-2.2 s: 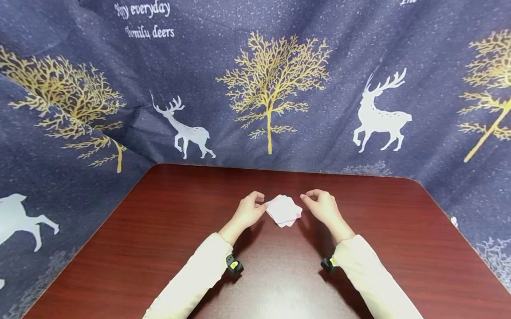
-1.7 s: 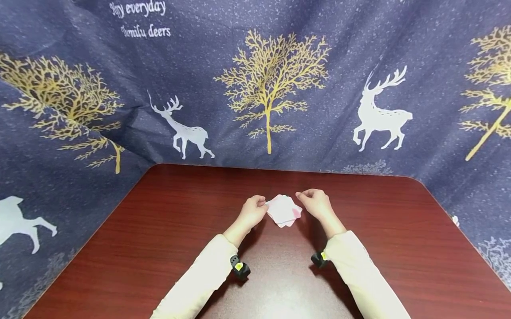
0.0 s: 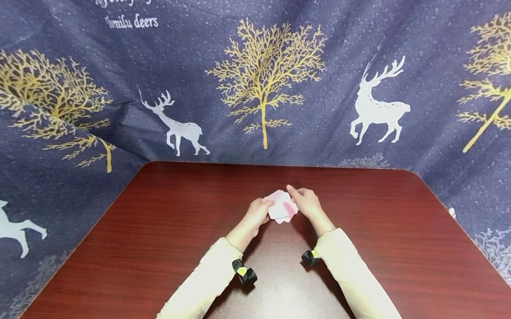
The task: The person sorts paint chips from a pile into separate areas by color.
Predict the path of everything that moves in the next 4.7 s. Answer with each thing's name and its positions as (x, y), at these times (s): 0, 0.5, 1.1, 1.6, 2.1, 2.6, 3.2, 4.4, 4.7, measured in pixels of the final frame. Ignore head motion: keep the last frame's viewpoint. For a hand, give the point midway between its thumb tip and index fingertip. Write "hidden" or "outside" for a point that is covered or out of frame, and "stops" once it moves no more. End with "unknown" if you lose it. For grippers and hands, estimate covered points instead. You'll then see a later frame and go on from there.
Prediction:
pink square paint chip: (279, 205) (279, 203) (282, 200) (281, 200) (276, 198) (262, 195) (242, 204) (236, 217) (237, 217)
left hand: (273, 203) (270, 202) (268, 201) (267, 200) (262, 196) (247, 191) (231, 201) (224, 216) (224, 216)
right hand: (290, 193) (292, 197) (294, 198) (293, 199) (288, 196) (274, 190) (254, 199) (250, 214) (250, 213)

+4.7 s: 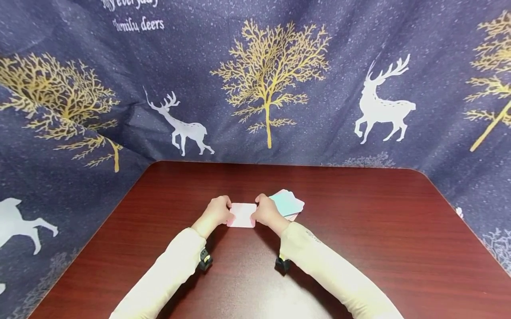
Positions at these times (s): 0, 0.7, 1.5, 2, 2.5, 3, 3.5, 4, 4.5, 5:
left hand: (228, 215) (235, 206) (255, 195) (264, 194) (270, 197) (269, 200) (271, 199) (272, 201) (270, 202) (270, 196)
right hand: (254, 212) (257, 202) (285, 192) (294, 193) (295, 195) (292, 198) (293, 196) (292, 195) (293, 195) (297, 192)

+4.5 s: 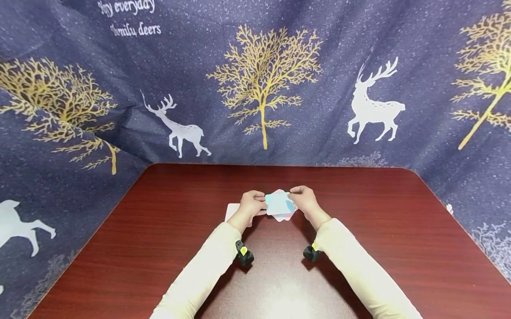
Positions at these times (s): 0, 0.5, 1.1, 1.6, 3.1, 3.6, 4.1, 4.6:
light blue square paint chip: (279, 204) (281, 197) (287, 196) (301, 196) (324, 214) stops
left hand: (266, 202) (266, 196) (274, 193) (287, 194) (311, 215) (310, 217) (306, 205) (289, 196)
right hand: (289, 195) (292, 191) (301, 190) (315, 191) (335, 211) (334, 212) (330, 205) (317, 197)

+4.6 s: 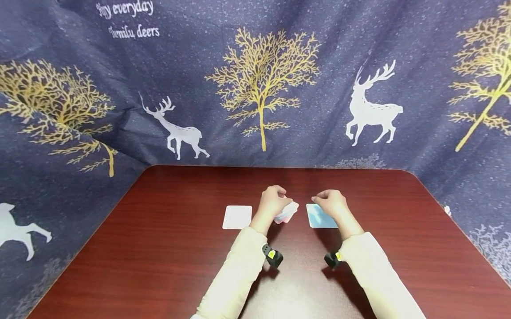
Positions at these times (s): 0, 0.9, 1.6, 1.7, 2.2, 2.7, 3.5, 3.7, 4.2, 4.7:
pink square paint chip: (285, 210) (285, 210) (277, 203) (278, 202) (276, 201) (274, 201) (266, 198) (262, 198) (245, 200) (238, 205)
left hand: (288, 197) (265, 193) (263, 196) (264, 196) (264, 196) (261, 198) (254, 191) (249, 191) (235, 190) (228, 197)
right hand: (315, 199) (294, 197) (291, 202) (291, 202) (292, 200) (289, 205) (280, 204) (276, 203) (259, 208) (250, 213)

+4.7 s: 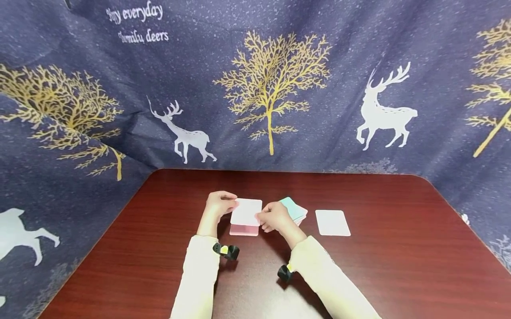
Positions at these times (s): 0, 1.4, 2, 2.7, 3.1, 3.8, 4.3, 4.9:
pink square paint chip: (247, 212) (245, 219) (247, 220) (245, 224) stops
left hand: (235, 201) (235, 213) (234, 214) (237, 203) (250, 196) (267, 201) (271, 203) (271, 202)
right hand: (257, 218) (256, 226) (258, 229) (261, 218) (275, 207) (291, 203) stops

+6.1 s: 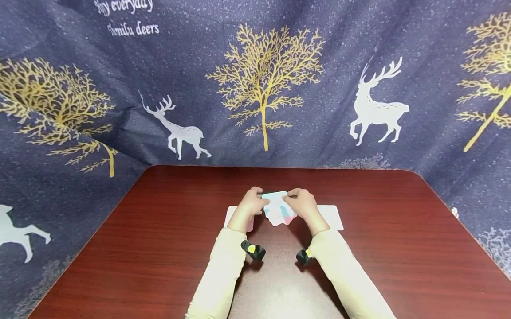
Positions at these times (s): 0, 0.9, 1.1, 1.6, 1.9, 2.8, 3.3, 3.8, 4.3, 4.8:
light blue square paint chip: (277, 205) (277, 198) (277, 198) (277, 199) (277, 199) (300, 205) (312, 209) (322, 213) (329, 214) (329, 217)
left hand: (265, 196) (263, 196) (263, 197) (263, 197) (263, 197) (283, 202) (296, 208) (308, 210) (312, 216) (311, 219)
right hand: (285, 196) (290, 196) (289, 197) (290, 197) (290, 197) (311, 200) (323, 204) (333, 209) (338, 211) (339, 213)

